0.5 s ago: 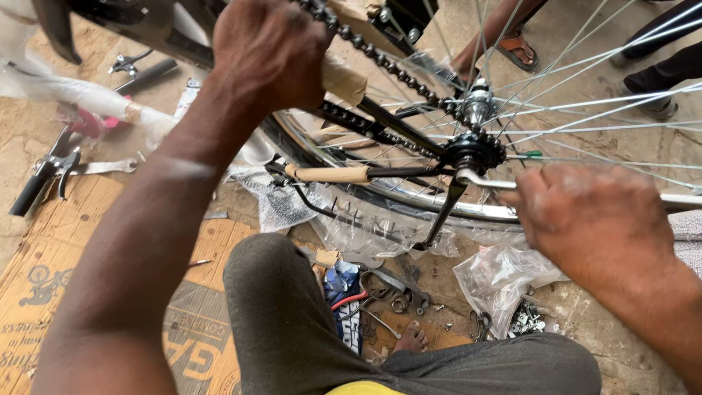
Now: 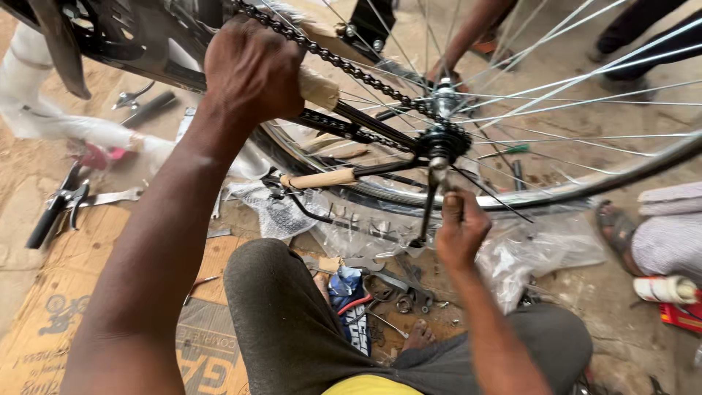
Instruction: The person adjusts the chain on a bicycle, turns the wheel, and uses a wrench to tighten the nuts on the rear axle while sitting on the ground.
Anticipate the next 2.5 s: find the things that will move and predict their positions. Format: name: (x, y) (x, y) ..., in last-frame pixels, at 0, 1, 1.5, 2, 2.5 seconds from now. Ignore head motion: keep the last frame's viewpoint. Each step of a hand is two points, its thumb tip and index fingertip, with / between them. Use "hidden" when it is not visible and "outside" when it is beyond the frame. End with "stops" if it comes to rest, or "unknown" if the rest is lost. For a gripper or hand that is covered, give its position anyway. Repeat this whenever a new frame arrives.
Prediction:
silver socket wrench: (451, 208) (509, 208) (495, 206) stops
bicycle pedal crank arm: (64, 49) (64, 49) (64, 49) (110, 70) (92, 67)
left hand: (281, 73)/(275, 78) (286, 78)/(272, 83) (226, 99)/(224, 78) (153, 129)/(141, 121) (132, 107)/(113, 116)
right hand: (450, 196)/(443, 197) (477, 198)/(495, 197) (461, 191)/(473, 185) stops

